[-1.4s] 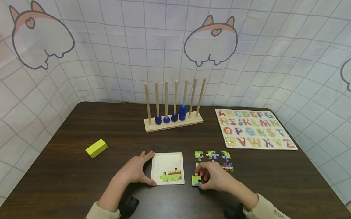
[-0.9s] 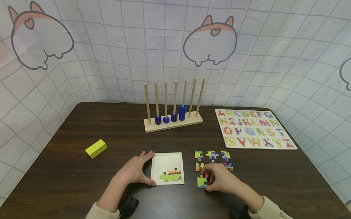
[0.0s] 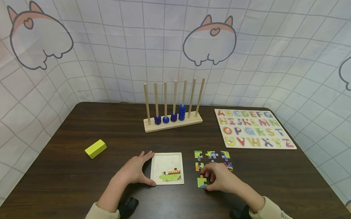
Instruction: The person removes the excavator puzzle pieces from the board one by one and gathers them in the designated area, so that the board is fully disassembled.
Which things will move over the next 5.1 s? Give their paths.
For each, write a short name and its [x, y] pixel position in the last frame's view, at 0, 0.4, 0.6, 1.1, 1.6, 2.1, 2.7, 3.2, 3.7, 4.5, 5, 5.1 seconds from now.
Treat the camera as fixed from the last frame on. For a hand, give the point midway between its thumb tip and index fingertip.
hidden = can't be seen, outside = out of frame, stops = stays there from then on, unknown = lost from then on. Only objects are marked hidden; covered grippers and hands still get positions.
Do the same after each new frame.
right hand: [201, 179] [197, 178] [193, 178] [183, 177] [172, 174] [167, 174] [169, 175] stops

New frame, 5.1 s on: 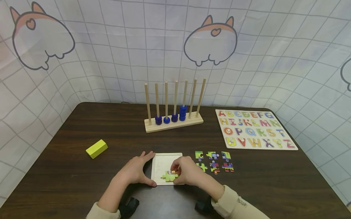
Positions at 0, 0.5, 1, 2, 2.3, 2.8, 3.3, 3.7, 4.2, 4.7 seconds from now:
green edge puzzle piece with two side tabs: [171, 176] [178, 176] [190, 174] [216, 179] [218, 181] stops
right hand: [172, 175] [179, 174] [192, 173] [216, 178] [218, 180] [218, 182] [218, 181] [214, 178] [204, 176] [192, 173]

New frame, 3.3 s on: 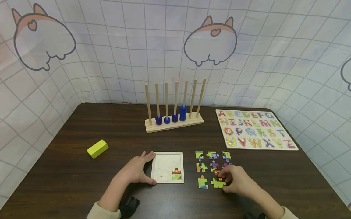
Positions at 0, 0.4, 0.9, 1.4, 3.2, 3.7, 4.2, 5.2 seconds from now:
green corner puzzle piece with orange track: [177, 175] [177, 175] [177, 175] [177, 175] [177, 175] [177, 174] [177, 174] [193, 174]
right hand: [218, 181] [214, 178] [204, 176] [193, 173] [176, 173] [176, 173] [176, 172] [192, 171]

